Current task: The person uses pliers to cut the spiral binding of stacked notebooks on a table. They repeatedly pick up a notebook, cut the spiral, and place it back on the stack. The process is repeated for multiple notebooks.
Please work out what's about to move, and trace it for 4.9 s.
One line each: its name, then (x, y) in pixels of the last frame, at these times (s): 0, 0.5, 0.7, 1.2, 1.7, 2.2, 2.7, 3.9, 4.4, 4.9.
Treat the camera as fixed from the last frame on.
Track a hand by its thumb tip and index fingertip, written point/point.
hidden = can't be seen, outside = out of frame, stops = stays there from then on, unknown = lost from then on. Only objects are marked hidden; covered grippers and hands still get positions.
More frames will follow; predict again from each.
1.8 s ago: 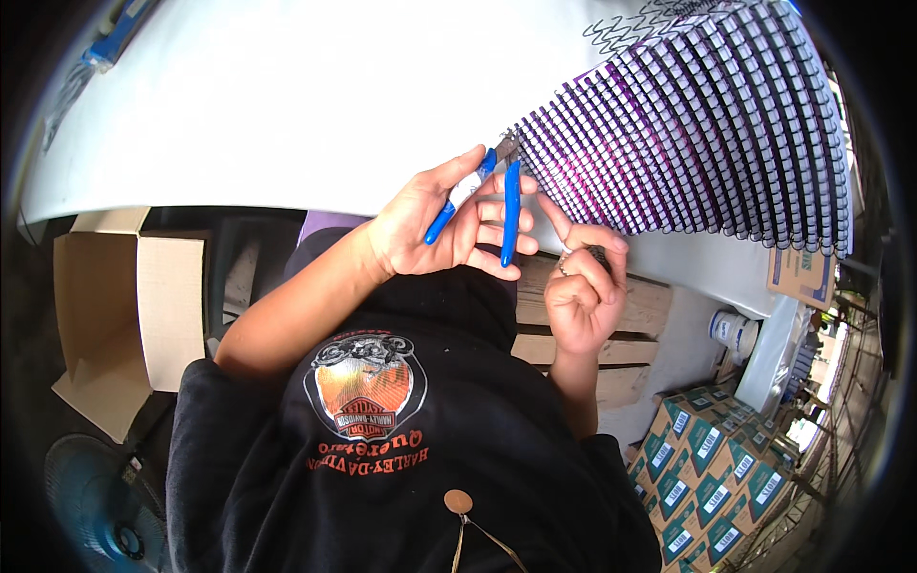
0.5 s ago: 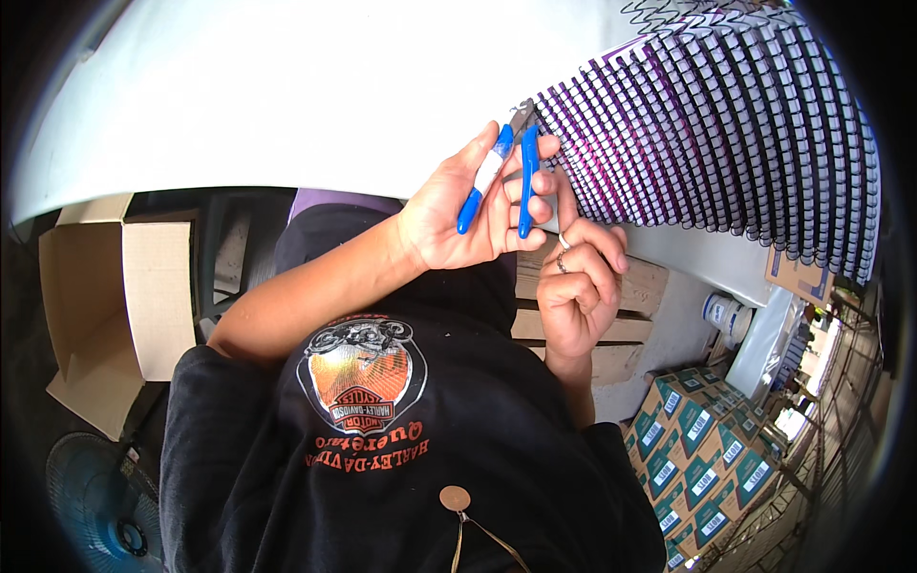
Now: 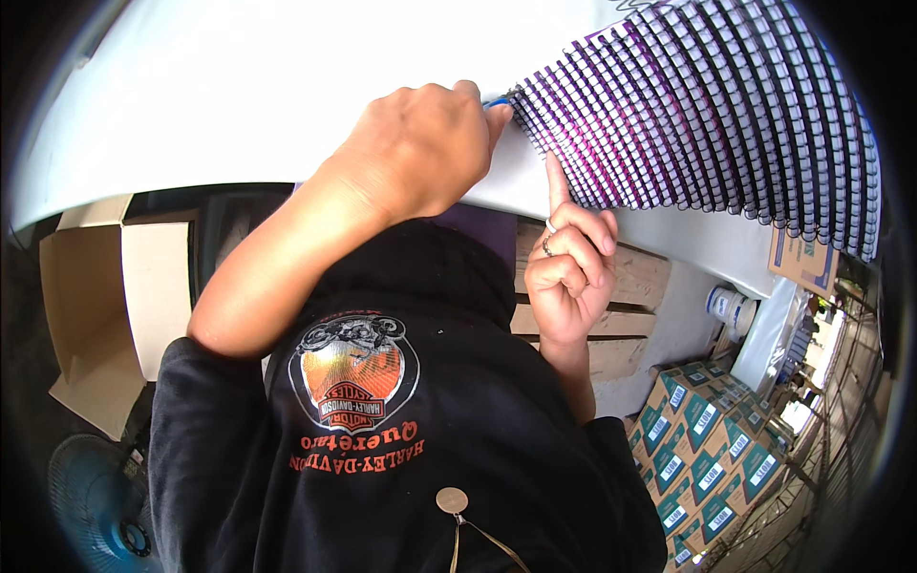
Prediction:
blue-handled cutting pliers: (497, 102) (454, 140) (461, 130) (455, 136) (461, 141) (486, 102) (340, 37) stops
left hand: (507, 112)/(455, 122) (481, 102)/(470, 149) (467, 79)/(498, 149) (479, 98)/(476, 153) (478, 97)/(472, 153) (489, 112)/(448, 103) (427, 54)/(428, 35) unknown
right hand: (610, 211)/(559, 154) (609, 202)/(544, 154) (619, 200)/(548, 149) (618, 199)/(542, 151) (615, 196)/(547, 151) (613, 194)/(539, 148) (539, 144)/(515, 91) (332, 97)/(335, 51) (336, 100)/(330, 64) (339, 102)/(331, 69)

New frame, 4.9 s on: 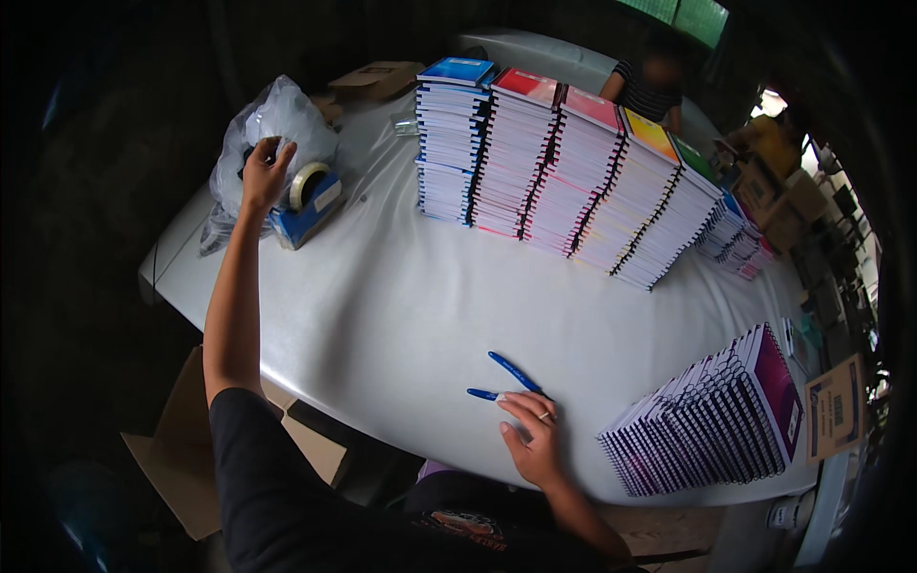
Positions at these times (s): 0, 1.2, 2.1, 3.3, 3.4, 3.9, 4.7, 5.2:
blue-handled cutting pliers: (510, 384) (510, 384) (510, 384) (519, 387) (519, 377) (641, 464) (636, 457) (639, 454)
translucent plastic bag: (266, 150) (244, 155) (264, 157) stops
left hand: (293, 146)/(284, 141) (143, 166)/(143, 175) (376, 208)/(371, 181) (515, 388)/(527, 349) (518, 392)/(515, 360) (627, 433)/(669, 456) (631, 430)/(665, 457) (627, 422)/(664, 457)
right hand: (504, 427)/(503, 405) (504, 425)/(501, 404) outside (687, 519)/(704, 502) (764, 430)/(788, 387) (659, 392)/(667, 355) (664, 388)/(662, 369) (664, 385)/(661, 372)

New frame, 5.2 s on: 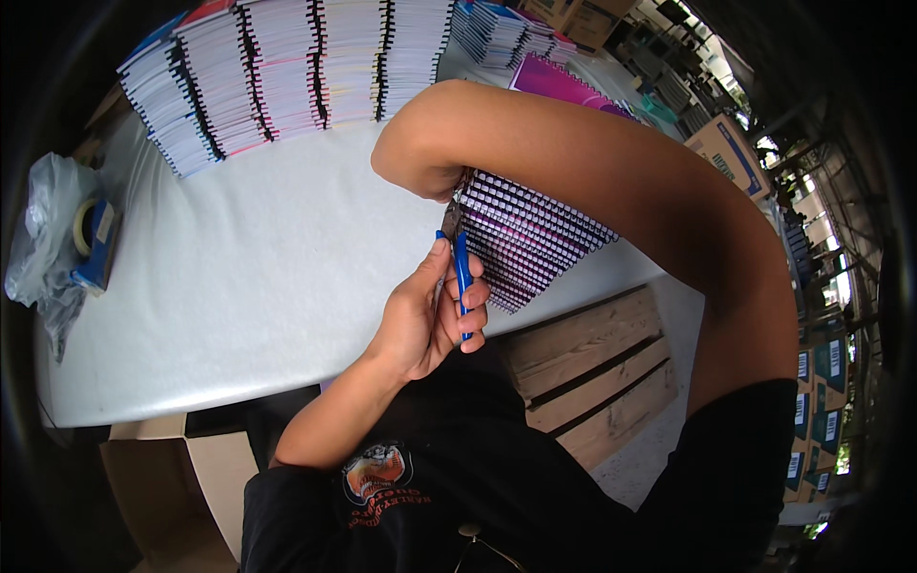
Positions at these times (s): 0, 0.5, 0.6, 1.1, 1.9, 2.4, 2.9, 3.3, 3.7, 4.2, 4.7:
blue-handled cutting pliers: (454, 262) (464, 263) (473, 269) (483, 255) (500, 245) (502, 244) (510, 238) (522, 239) (568, 239) (637, 249) (735, 277)
bunch of black spiral clippings: hidden hidden hidden (458, 155) (454, 154) (452, 149) (463, 145) hidden hidden hidden (404, 136)
left hand: (421, 236)/(491, 251) (428, 238)/(489, 266) (439, 242)/(497, 267) (430, 230)/(502, 251) (435, 214)/(510, 239) (420, 215)/(491, 247) (429, 204)/(503, 232) (432, 203)/(515, 229) (424, 195)/(503, 231) (422, 194)/(512, 226) (435, 192)/(525, 232)
right hand: (453, 180)/(446, 171) (456, 189)/(445, 179) (454, 188)/(442, 174) (464, 168)/(448, 174) (469, 165)/(439, 166) (455, 159)/(440, 154) (459, 154)/(450, 135) (442, 163)/(429, 135) (442, 163)/(440, 138) (420, 159)/(415, 123) (385, 155)/(410, 135)

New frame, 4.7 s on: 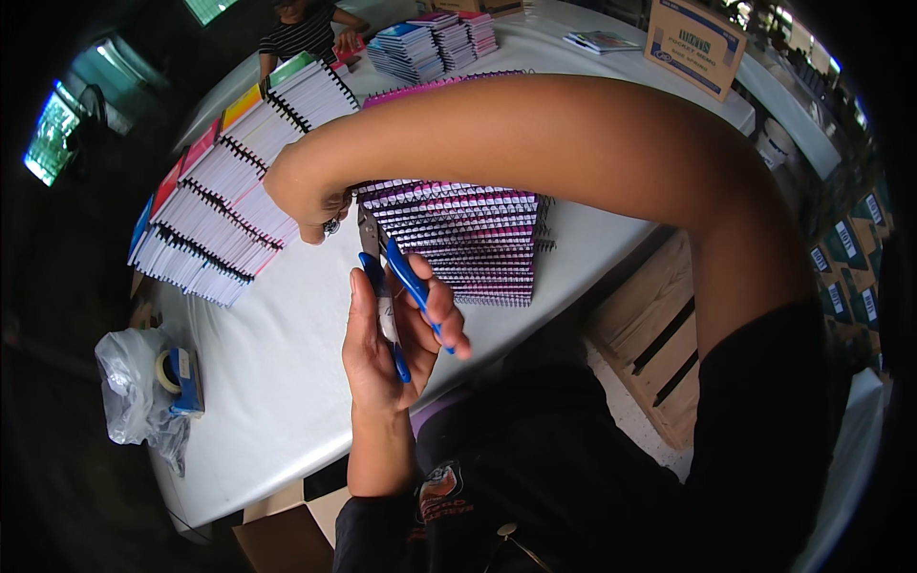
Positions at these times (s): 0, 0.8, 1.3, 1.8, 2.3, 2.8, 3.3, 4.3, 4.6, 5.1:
blue-handled cutting pliers: (394, 284) (383, 268) (371, 276) (362, 281) (363, 282) (371, 279) (390, 255) (397, 262) (389, 259) (388, 242)
bunch of black spiral clippings: (332, 221) (305, 220) (304, 229) (303, 239) (302, 249) (295, 237) (289, 226) (301, 202) (298, 202) (297, 166)
left hand: (338, 271)/(418, 263) (316, 265)/(416, 231) (320, 255)/(392, 236) (316, 269)/(389, 252) (329, 253)/(392, 268) (345, 250)/(410, 269) (342, 236)/(409, 231) (346, 246)/(435, 225) (339, 249)/(418, 241) (406, 251)/(390, 260)
right hand: (325, 244)/(338, 216) (281, 246)/(313, 224) (267, 239)/(290, 224) (270, 251)/(275, 247) (278, 247)/(303, 240) (282, 255)/(309, 249) (256, 239)/(288, 228) (254, 221)/(294, 213) (248, 219)/(289, 212) (238, 172)/(268, 181)

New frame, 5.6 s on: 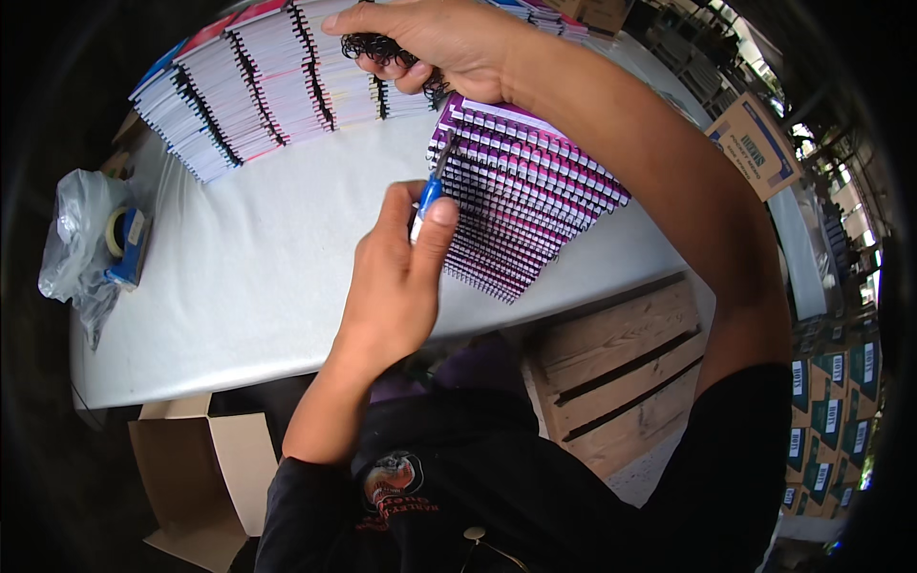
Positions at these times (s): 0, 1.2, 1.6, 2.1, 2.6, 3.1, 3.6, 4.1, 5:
blue-handled cutting pliers: (431, 192) (437, 234) (443, 226) (432, 201) (427, 200) (427, 210) (437, 226) (429, 246) (429, 254)
bunch of black spiral clippings: (384, 53) (416, 48) (414, 48) (416, 48) (426, 54) (436, 60) (451, 73) stops
left hand: (447, 201)/(434, 206) (398, 207)/(475, 214) (390, 200)/(490, 221) (453, 210)/(436, 201) (440, 213)/(431, 216) (437, 216)/(439, 214) (417, 214)/(463, 224) (398, 216)/(478, 227) (395, 234)/(466, 245)
right hand: (323, 35)/(335, 60) (347, 16)/(356, 49) (347, 13)/(358, 47) (344, 13)/(354, 46) (337, 12)/(345, 50) (336, 15)/(340, 49) (345, 9)/(344, 38) stops

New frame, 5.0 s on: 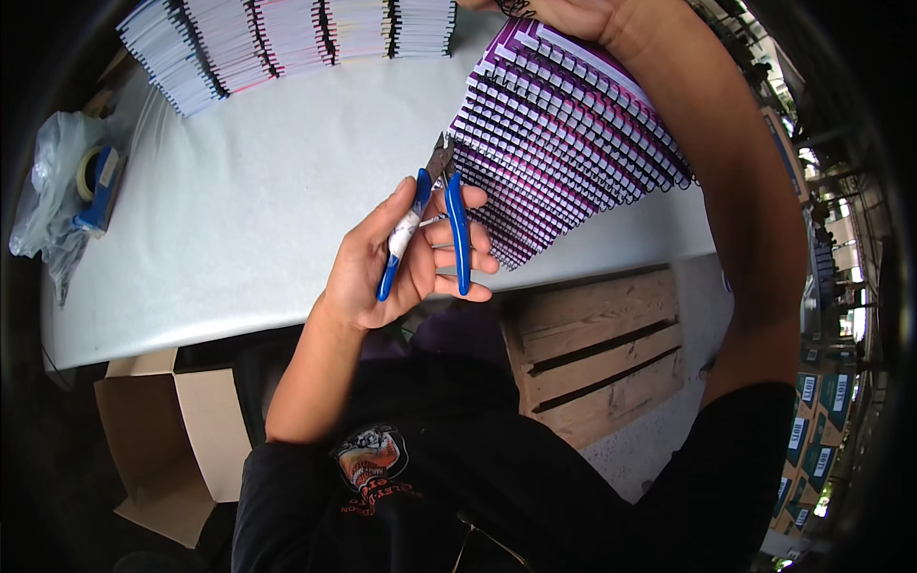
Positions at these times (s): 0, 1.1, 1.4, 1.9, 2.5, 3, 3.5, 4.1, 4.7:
blue-handled cutting pliers: (436, 205) (292, 198) (277, 210) stops
stack of purple spiral notebooks: (562, 136) (562, 136) (562, 136) (562, 136) (562, 136) (499, 121) (469, 105) (529, 117) (524, 110)
bunch of black spiral clippings: (513, 7) (336, 209) (311, 253) hidden hidden hidden hidden hidden hidden
left hand: (400, 178)/(480, 201) (330, 196)/(300, 174) (278, 219)/(323, 199) unknown

